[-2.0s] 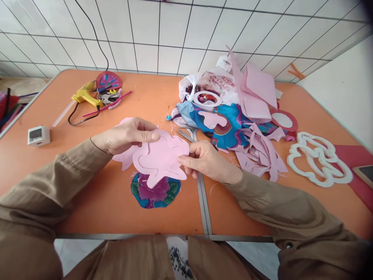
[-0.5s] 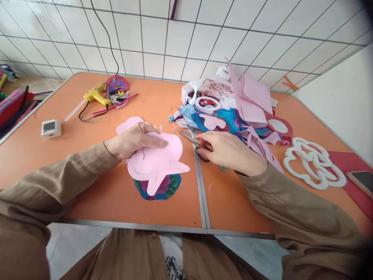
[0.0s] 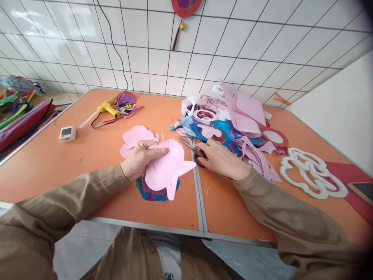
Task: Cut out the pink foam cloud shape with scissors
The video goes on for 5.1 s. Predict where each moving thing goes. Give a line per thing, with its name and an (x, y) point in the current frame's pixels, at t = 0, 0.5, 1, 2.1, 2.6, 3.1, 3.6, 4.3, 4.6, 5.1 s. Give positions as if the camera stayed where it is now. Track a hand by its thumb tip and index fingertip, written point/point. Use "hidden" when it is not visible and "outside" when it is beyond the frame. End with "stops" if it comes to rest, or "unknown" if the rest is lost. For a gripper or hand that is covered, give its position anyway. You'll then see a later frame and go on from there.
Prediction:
pink foam cloud shape with two pointed tabs: (167, 167) (165, 172) (161, 171) (162, 171) (162, 172) (162, 172) (161, 172) (161, 175) stops
black-handled scissors: (194, 149) (193, 149) (191, 148) (184, 162) (183, 163) stops
left hand: (171, 151)/(163, 157) (169, 155)/(160, 162) (164, 153)/(157, 160) (163, 153)/(154, 161) (166, 154)/(152, 164) (165, 154)/(154, 163) (164, 154)/(151, 162) (165, 156)/(148, 163) stops
right hand: (200, 156)/(198, 151) (202, 156)/(197, 152) (191, 164)/(187, 152) (187, 177)/(183, 168) (187, 178)/(182, 170) stops

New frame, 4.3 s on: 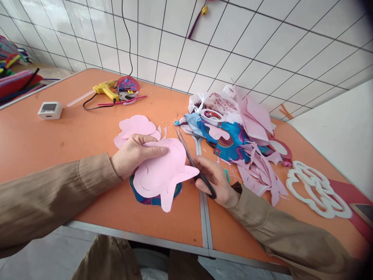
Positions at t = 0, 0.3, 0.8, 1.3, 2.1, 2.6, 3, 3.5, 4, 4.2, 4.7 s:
pink foam cloud shape with two pointed tabs: (163, 172) (162, 172) (161, 172) (159, 171) (153, 171) (151, 171) (146, 171) (143, 171) (143, 172) (144, 179) (146, 184)
black-handled scissors: (192, 162) (192, 162) (192, 163) (192, 164) (189, 165) (189, 166) (188, 168) (188, 170) (198, 157) (199, 159) (191, 167)
left hand: (172, 150)/(148, 156) (172, 151)/(146, 156) (172, 151)/(146, 156) (172, 152)/(152, 157) (167, 152)/(151, 156) (164, 154)/(144, 153) (164, 157)/(139, 151) (163, 157)/(140, 153) (161, 161)/(139, 154) (164, 165)/(142, 160) (165, 169)/(144, 163)
right hand: (194, 182)/(185, 171) (194, 182)/(186, 171) (194, 181)/(186, 172) (191, 180)/(184, 171) (189, 181)/(185, 174) (188, 182)/(184, 174) (186, 184)/(183, 175) (187, 185)/(183, 176) (202, 177)/(190, 165) (189, 182)/(190, 165) (185, 183)/(184, 174)

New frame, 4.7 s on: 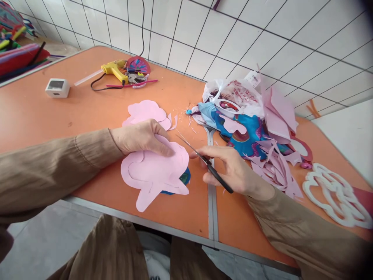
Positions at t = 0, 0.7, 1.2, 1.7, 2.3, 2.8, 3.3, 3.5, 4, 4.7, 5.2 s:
pink foam cloud shape with two pointed tabs: (155, 171) (157, 181) (160, 174) (164, 167) (163, 168) (159, 158) (159, 155) stops
black-handled scissors: (203, 158) (192, 148) (196, 144) (199, 141) (199, 141) (204, 147) (199, 153) stops
left hand: (176, 157)/(154, 149) (178, 169)/(164, 167) (184, 163)/(171, 160) (184, 157)/(167, 157) (180, 155)/(169, 157) (175, 145)/(162, 146) (176, 142)/(164, 143) (176, 142)/(165, 143) (177, 142)/(157, 140) (177, 141)/(157, 140) (177, 141)/(161, 141)
right hand: (196, 174)/(195, 164) (175, 167)/(182, 153) (174, 162)/(186, 150) (176, 157)/(189, 145) (179, 156)/(187, 145) (207, 162)/(188, 152) (203, 172)/(191, 166) (202, 171)/(193, 167) (205, 167)/(199, 169) (202, 166)/(201, 168) (202, 167)/(201, 168)

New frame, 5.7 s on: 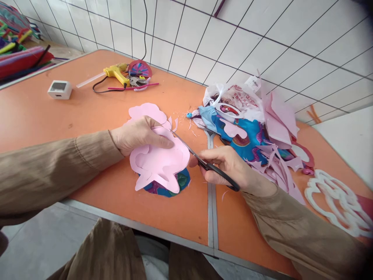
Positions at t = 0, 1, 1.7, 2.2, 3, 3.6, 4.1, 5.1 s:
right hand: (201, 178)/(191, 172) (190, 179)/(193, 174) (189, 184)/(195, 179) (191, 182)/(195, 177) (191, 177)/(192, 172) (192, 174)/(192, 170) (191, 174)/(189, 170) (193, 177)/(191, 174)

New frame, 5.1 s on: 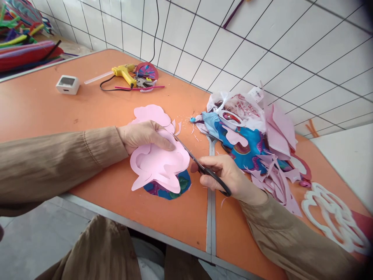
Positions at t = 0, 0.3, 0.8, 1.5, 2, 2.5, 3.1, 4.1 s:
pink foam cloud shape with two pointed tabs: (159, 161) (158, 162) (157, 163) (154, 167) (154, 168) (154, 168) (158, 164) (160, 163)
left hand: (178, 151)/(176, 149) (178, 152)/(176, 150) (175, 153)/(174, 153) (177, 159)/(170, 158) (173, 160)/(174, 157) (175, 160)/(166, 159) (176, 155)/(174, 154) (177, 153)/(175, 150)
right hand: (195, 180)/(192, 177) (195, 181)/(193, 179) (194, 185)/(196, 181) (195, 191)/(196, 184) (195, 191)/(200, 186) (195, 191)/(199, 187) (195, 184)/(200, 182) (196, 183)/(193, 178)

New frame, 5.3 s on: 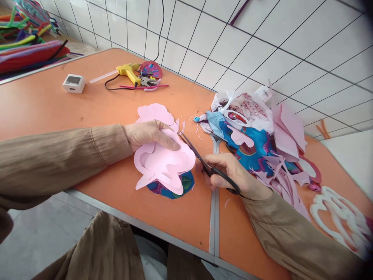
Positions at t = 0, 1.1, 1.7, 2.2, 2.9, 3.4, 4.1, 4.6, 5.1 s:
pink foam cloud shape with two pointed tabs: (164, 161) (167, 167) (168, 168) (169, 168) (168, 168) (183, 147) (216, 109) (232, 95) (234, 93)
black-handled scissors: (203, 161) (199, 139) (198, 140) (198, 141) (199, 141) (227, 126) (271, 115) (294, 111) (284, 111)
left hand: (183, 151)/(180, 149) (186, 156)/(180, 155) (185, 159)/(180, 155) (186, 153)/(173, 155) (187, 160)/(181, 160) (184, 95)/(176, 120) (237, 173)/(233, 144) (271, 118)/(245, 120) (268, 106)/(242, 111)
right hand: (210, 180)/(199, 174) (187, 155)/(186, 141) (189, 159)/(186, 144) (190, 160)/(187, 144) (187, 161)/(187, 145) (203, 143)/(210, 129) (244, 121)/(250, 112) (260, 111)/(265, 109) (257, 111)/(258, 108)

